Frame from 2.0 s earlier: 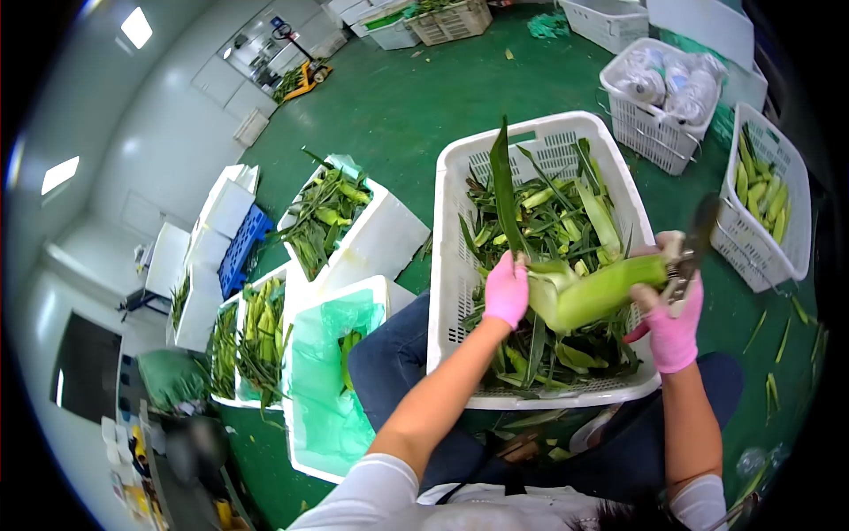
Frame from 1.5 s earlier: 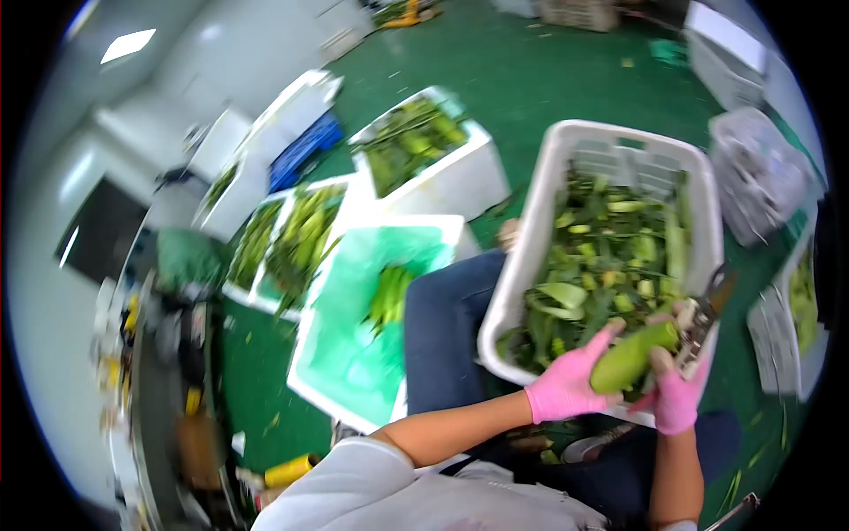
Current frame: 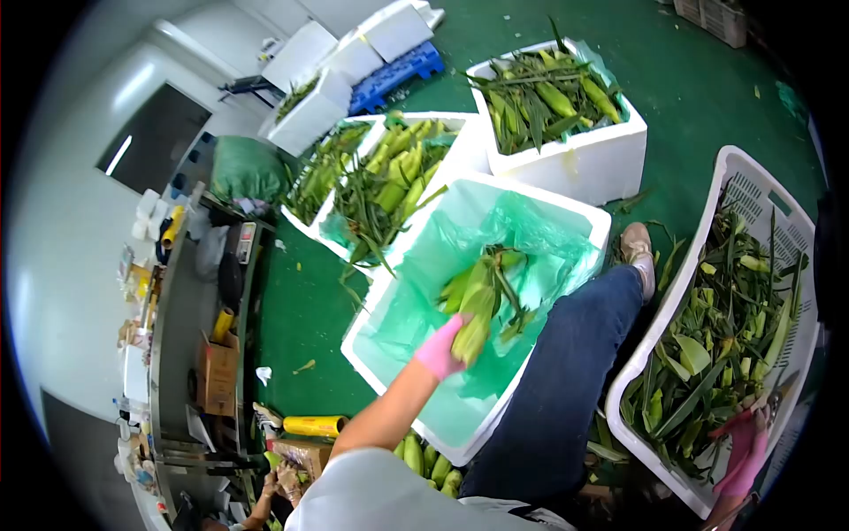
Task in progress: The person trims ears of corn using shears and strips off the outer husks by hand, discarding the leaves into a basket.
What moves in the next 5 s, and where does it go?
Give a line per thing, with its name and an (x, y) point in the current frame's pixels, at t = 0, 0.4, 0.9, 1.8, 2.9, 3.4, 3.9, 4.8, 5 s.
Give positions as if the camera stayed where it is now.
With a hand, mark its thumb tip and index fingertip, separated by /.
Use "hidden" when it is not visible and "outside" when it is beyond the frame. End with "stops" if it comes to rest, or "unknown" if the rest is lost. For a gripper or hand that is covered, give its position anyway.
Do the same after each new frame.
pink-handled shears: (763, 414) (767, 443) (747, 443) (731, 467) (729, 473) (728, 456) (747, 447) (746, 444) (696, 482)
ear of corn: (475, 319) (721, 372) (760, 380) (705, 411) (712, 430) (751, 365) (733, 385) (636, 435) (673, 423)
left hand: (463, 313)/(480, 318) (707, 402)/(731, 387) (734, 426)/(750, 372) (687, 439)/(717, 391) (695, 470)/(710, 421) (759, 371)/(752, 330) (728, 361)/(733, 361) (641, 433)/(657, 381) (682, 437)/(684, 381)
right hand: (761, 418)/(754, 397) (757, 457)/(767, 413) (737, 456)/(743, 422) (708, 500)/(725, 452) (713, 500)/(718, 471) (718, 471)/(717, 436) (732, 458)/(737, 441) (738, 435)/(765, 413) (670, 498)/(699, 457)

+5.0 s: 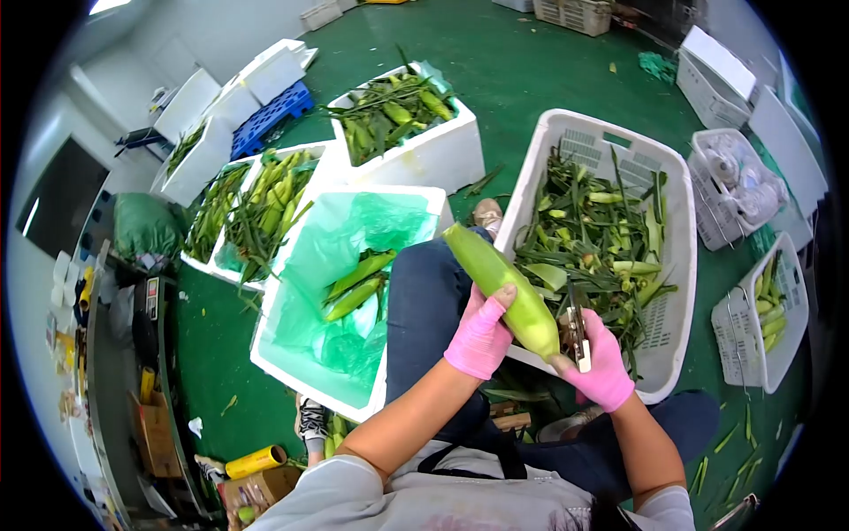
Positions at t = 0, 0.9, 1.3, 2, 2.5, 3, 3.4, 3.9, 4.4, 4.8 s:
pink-handled shears: (577, 344) (668, 291) (540, 389) (589, 373) (507, 352) (640, 308) (631, 322) (639, 323) (640, 323) (642, 314)
ear of corn: (504, 291) (379, 349) (345, 515) hidden hidden hidden hidden hidden hidden hidden
ear of corn: (353, 299) (353, 299) (353, 299) (373, 294) (391, 247) (598, 275) (599, 302) (581, 317) (578, 277) (595, 298)
left hand: (510, 292)/(505, 262) (357, 344)/(401, 334) (354, 505)/(342, 491) (376, 312)/(361, 301) (404, 242)/(385, 216) (609, 307)/(598, 253) (620, 304)/(604, 270) (591, 326)/(582, 311) (582, 294)/(575, 263) (600, 291)/(597, 298)
right hand: (555, 364)/(566, 323) (662, 291)/(679, 269) (530, 386)/(525, 370) (550, 370)/(562, 353) (477, 395)/(479, 335) (627, 327)/(616, 316) (621, 341)/(620, 316) (631, 346)/(624, 324) (633, 348)/(622, 333) (633, 330)/(624, 330)

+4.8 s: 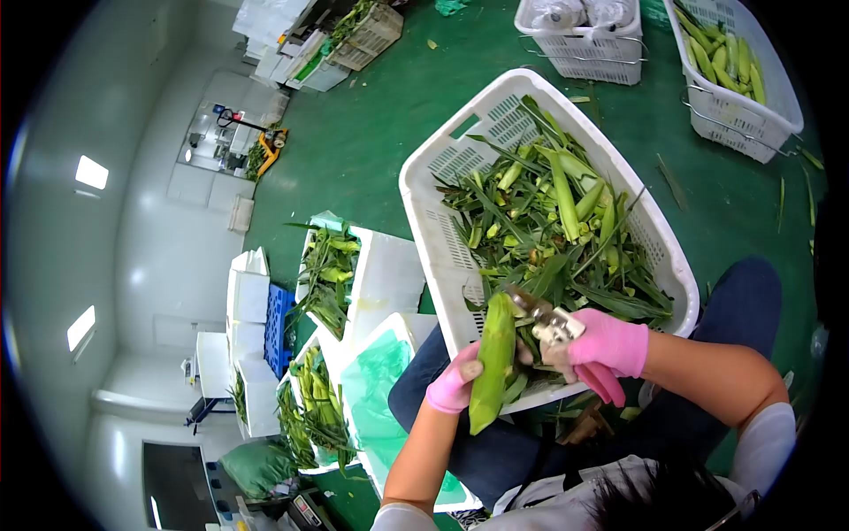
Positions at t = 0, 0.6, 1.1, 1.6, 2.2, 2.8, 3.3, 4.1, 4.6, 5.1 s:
pink-handled shears: (557, 328) (564, 316) (551, 337) (549, 325) (587, 298) (544, 299) (507, 396) (546, 341) (559, 351) (562, 376)
ear of corn: (494, 361) (491, 293) (479, 317) outside hidden hidden hidden hidden hidden hidden
ear of corn: (406, 402) (406, 402) (406, 402) (406, 402) (406, 402) (411, 403) (371, 455) (470, 349) (492, 346) (491, 373)
left hand: (478, 367)/(515, 340) (440, 311)/(459, 291) (430, 320)/(456, 305) (406, 519)/(408, 513) (410, 414)/(408, 409) (423, 416)/(410, 416) (361, 468)/(386, 436) (483, 384)/(456, 337) (513, 372)/(491, 321) (490, 405)/(500, 346)
right hand: (549, 361)/(549, 358) (545, 351)/(559, 288) (548, 373)/(545, 361) (549, 314)/(535, 328) (580, 302)/(579, 293) (535, 305)/(538, 287) (515, 432)/(487, 377) (539, 379)/(535, 351) (549, 384)/(542, 354) (559, 413)/(541, 365)

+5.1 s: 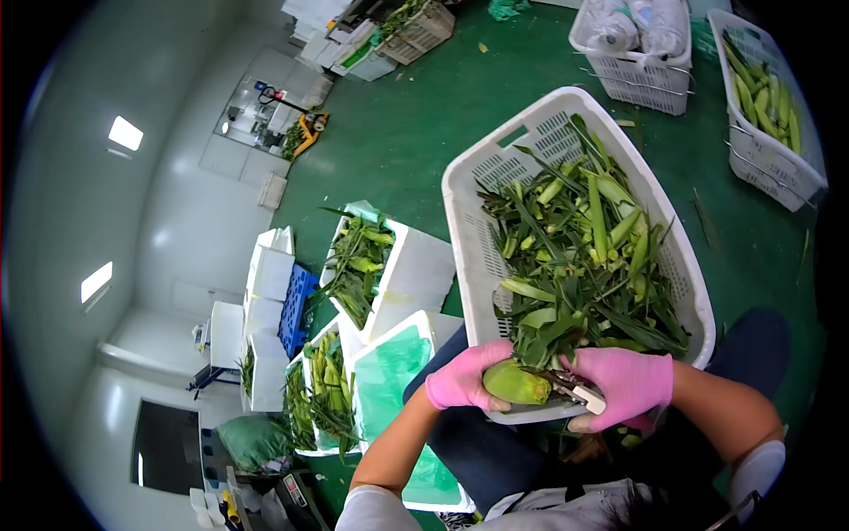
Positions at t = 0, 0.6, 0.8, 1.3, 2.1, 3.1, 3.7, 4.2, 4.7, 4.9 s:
pink-handled shears: (582, 394) (581, 359) (597, 337) (595, 310) (604, 292) (608, 302) (596, 330) (585, 353) (568, 369) (597, 350)
ear of corn: (515, 382) (509, 293) (541, 275) (537, 289) (524, 358) (405, 460) outside hidden hidden hidden
white foam box with green liner: (401, 405) (401, 405) (401, 405) (401, 405) (401, 405) (401, 405) (401, 405) (404, 436) (253, 315) (234, 73)
left hand: (508, 413)/(526, 358) (502, 302)/(489, 270) (510, 277)/(505, 259) (500, 301)/(510, 281) (489, 347)/(537, 331) (393, 457)/(420, 432) outside (439, 494)/(447, 494) (307, 427)/(328, 411) (181, 232)/(214, 201)
right hand: (574, 429)/(564, 382) (561, 385)/(559, 367) (570, 352)/(582, 332) (587, 325)/(597, 287) (607, 284)/(595, 290) (597, 316)/(601, 278) (597, 342)/(588, 306) (580, 369)/(572, 330) (573, 393)/(578, 351) (599, 366)/(610, 313)

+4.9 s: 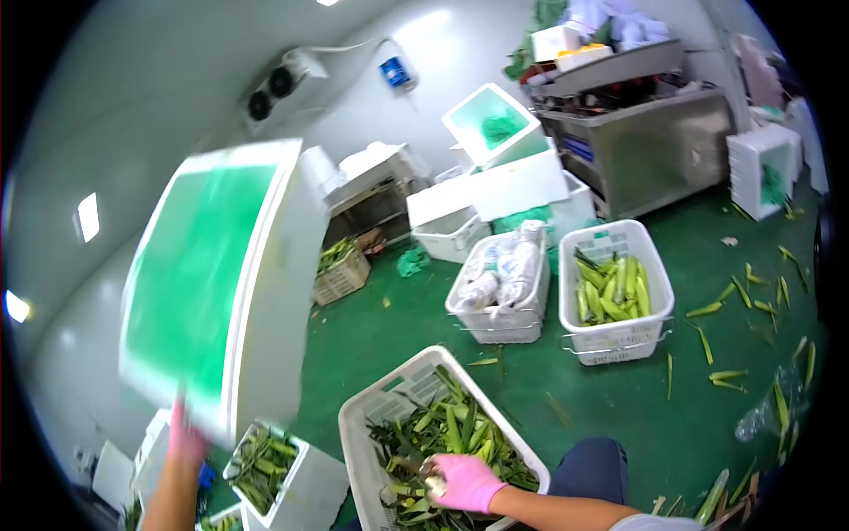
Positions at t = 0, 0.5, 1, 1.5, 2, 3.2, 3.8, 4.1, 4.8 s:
pink-handled shears: (428, 486) (448, 466) (445, 491) (295, 462) (296, 467) (505, 497) (493, 512) (489, 518) (454, 529)
white foam box full of corn: (281, 478) (281, 478) (281, 478) (278, 473) (277, 475) (300, 524) (305, 523) (307, 529) outside
large white plastic basket of husks: (438, 445) (438, 445) (438, 445) (438, 445) (438, 445) (460, 449) (466, 456) (464, 450) (470, 456)
left hand: (188, 379)/(207, 373) (350, 483)/(344, 462) (300, 522)/(290, 516) (291, 495)/(283, 494) (291, 502)/(287, 498) outside/(326, 527) outside outside outside
right hand: (431, 493)/(434, 468) (436, 477)/(439, 454) (439, 503)/(438, 485) (296, 463)/(293, 457) (299, 464)/(293, 461) (509, 508)/(504, 487) (502, 530)/(503, 503) (501, 530)/(500, 510) outside/(452, 530)

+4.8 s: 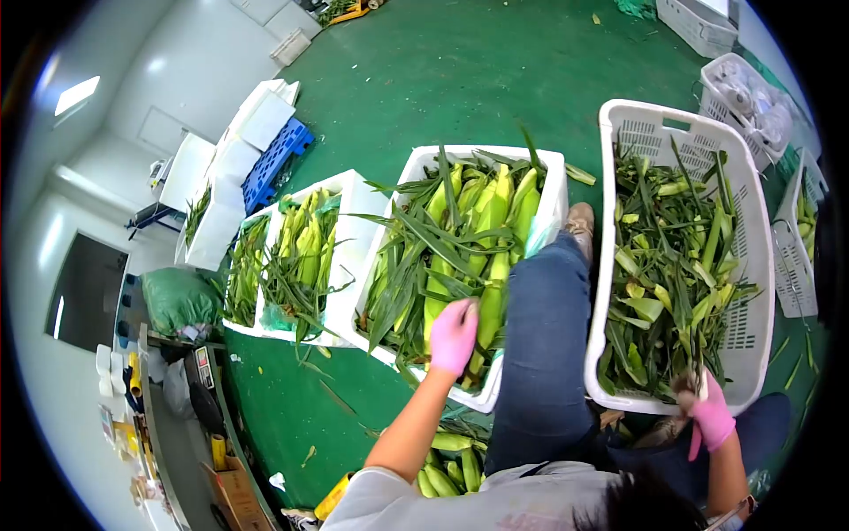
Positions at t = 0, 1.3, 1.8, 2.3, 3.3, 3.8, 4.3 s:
pink-handled shears: (699, 386) (718, 337) (720, 354) (754, 408) (754, 390) (781, 375) hidden
ear of corn: hidden hidden (567, 365) (716, 301) (711, 369) (764, 371) (791, 392)
left hand: (478, 310)/(472, 304) (490, 333)/(492, 327) (578, 413)/(580, 360) (690, 333)/(704, 282) (708, 392)/(698, 370) (756, 410)/(767, 325) (739, 268)/(742, 274)
right hand: (682, 399)/(685, 379) (720, 340)/(704, 333) (708, 384)/(698, 327) (734, 436)/(755, 368) (742, 419)/(742, 392) (764, 378)/(777, 352) unknown

